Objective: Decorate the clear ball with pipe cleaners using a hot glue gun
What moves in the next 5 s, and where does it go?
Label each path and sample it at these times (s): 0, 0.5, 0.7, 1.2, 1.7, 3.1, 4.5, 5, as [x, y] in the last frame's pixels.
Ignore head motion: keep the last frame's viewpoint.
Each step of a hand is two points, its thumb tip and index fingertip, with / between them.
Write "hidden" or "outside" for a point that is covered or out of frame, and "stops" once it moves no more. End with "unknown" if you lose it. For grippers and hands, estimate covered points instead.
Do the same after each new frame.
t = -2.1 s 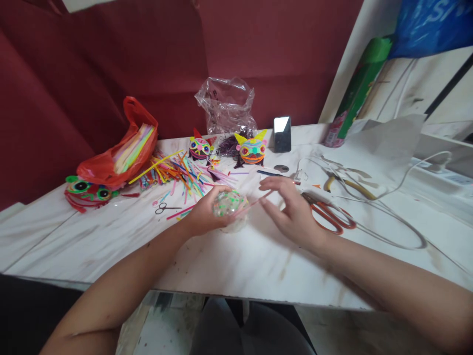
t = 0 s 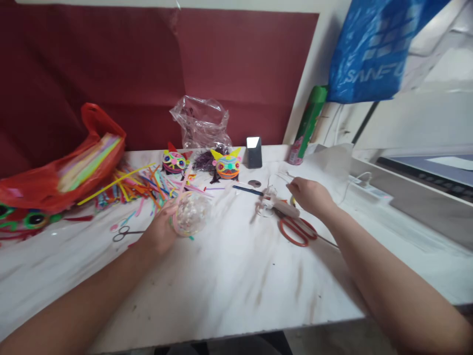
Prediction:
white hot glue gun: [276, 204] [270, 202] [270, 199] [265, 196] [243, 229] [245, 228] [246, 227] [270, 195]
pink pipe cleaner: [180, 195] [182, 198] [183, 197] [193, 201] [204, 200] [205, 200] [206, 201] [201, 201]
left hand: [179, 205]/[187, 197] [180, 210]/[185, 200] [181, 209]/[185, 202] [191, 218]/[185, 202] [199, 222]/[190, 203] stops
right hand: [288, 188]/[291, 194] [277, 208]/[280, 211] [278, 207]/[280, 208] [263, 211]/[256, 209] [245, 242]/[242, 246] [247, 240]/[246, 248] [247, 241]/[246, 249] [264, 207]/[262, 211]

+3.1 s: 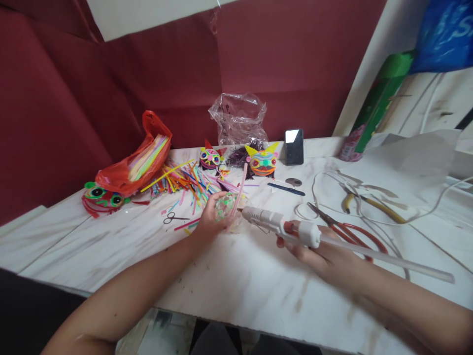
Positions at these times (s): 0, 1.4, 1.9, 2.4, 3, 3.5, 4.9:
clear plastic ball: [230, 211] [230, 212] [235, 211] [239, 216] [244, 224] [248, 224] [248, 225]
white hot glue gun: [285, 226] [286, 224] [318, 192] [309, 203] [333, 217] stops
pink pipe cleaner: [240, 193] [242, 195] [237, 194] [248, 207] [266, 227] [265, 230] [263, 233]
right hand: [287, 238]/[284, 247] [287, 239]/[285, 248] [308, 206]/[306, 210] [312, 212]/[321, 209] [270, 234]/[261, 227] [269, 228]/[271, 233] [264, 234]/[270, 235]

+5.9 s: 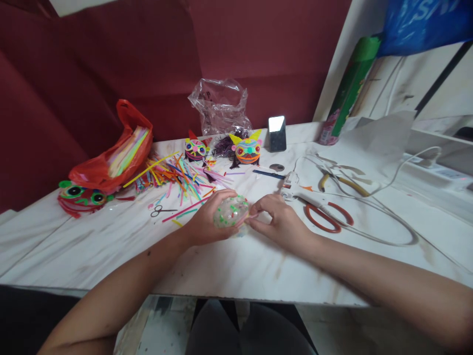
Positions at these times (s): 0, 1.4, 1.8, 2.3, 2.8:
clear plastic ball: [231, 213] [221, 202] [208, 189] [214, 195] [218, 199]
white hot glue gun: [305, 194] [305, 194] [305, 194] [305, 194] [291, 182]
pink pipe cleaner: [245, 218] [209, 201] [194, 196] [206, 186] [223, 193]
left hand: [239, 230]/[237, 197] [211, 194]/[216, 185] [192, 179]/[207, 176] [209, 191]/[206, 183] [223, 209]/[211, 183]
right hand: [248, 218]/[253, 219] [260, 203]/[258, 201] [257, 208]/[255, 209] [302, 170]/[300, 169] [299, 189]/[301, 189]

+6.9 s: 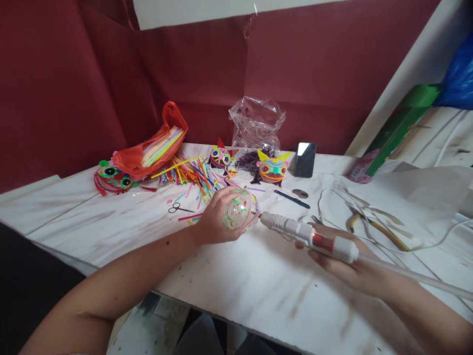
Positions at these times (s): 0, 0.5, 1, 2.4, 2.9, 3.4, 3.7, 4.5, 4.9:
white hot glue gun: hidden [305, 241] [304, 242] [301, 244] [308, 234] [308, 236] [308, 237] [319, 211] [319, 219]
pink pipe cleaner: [250, 219] [249, 217] [251, 215] [250, 214] [251, 217] [250, 217] [250, 217] [242, 205] [245, 211]

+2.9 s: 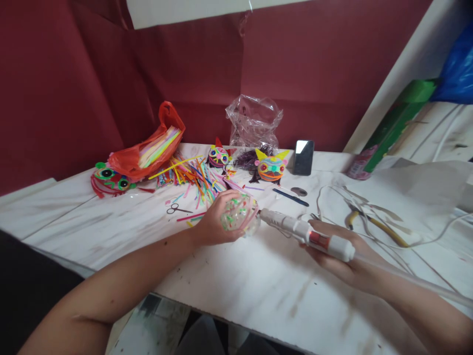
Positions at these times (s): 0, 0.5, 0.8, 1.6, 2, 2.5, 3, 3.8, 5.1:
clear plastic ball: [239, 215] [239, 214] [238, 213] [236, 207] [238, 210] [252, 225] [254, 229] stops
white hot glue gun: [306, 233] [306, 235] [306, 236] [318, 209] [318, 218] [335, 228] stops
pink pipe cleaner: [250, 217] [249, 217] [248, 216] [240, 205] [243, 211] [266, 234] stops
left hand: [243, 233]/[242, 198] [243, 232]/[241, 198] [243, 231]/[241, 197] [240, 222]/[233, 191] [242, 224]/[236, 193] [253, 245]/[257, 209] [256, 249]/[261, 213] [258, 247]/[262, 213] [258, 252]/[263, 215]
right hand: [309, 244]/[314, 256] [309, 246]/[317, 258] [307, 248]/[314, 260] [322, 218]/[326, 221] [323, 231]/[330, 231] [281, 236]/[277, 228] [273, 237]/[272, 238] [269, 239]/[271, 237] [267, 243]/[273, 239]

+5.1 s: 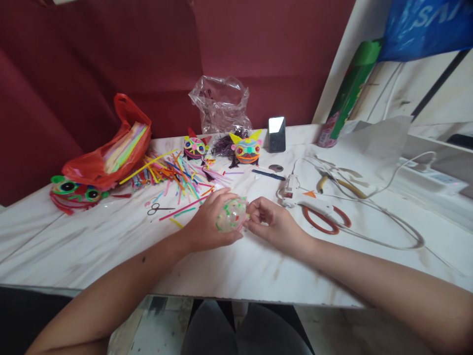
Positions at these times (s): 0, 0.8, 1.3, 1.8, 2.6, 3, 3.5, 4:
clear plastic ball: [232, 216] [230, 213] [214, 201] [215, 200] stops
white hot glue gun: [303, 198] [303, 198] [303, 198] [284, 187] [251, 209] stops
pink pipe cleaner: [244, 218] [243, 212] [212, 200] [216, 201] [223, 202] stops
left hand: [239, 233]/[239, 198] [238, 225]/[232, 196] [213, 198]/[210, 183] unknown
right hand: [245, 223]/[251, 219] [247, 209]/[257, 209] [299, 186]/[302, 186] [299, 195]/[298, 193] [273, 222]/[274, 230] stops

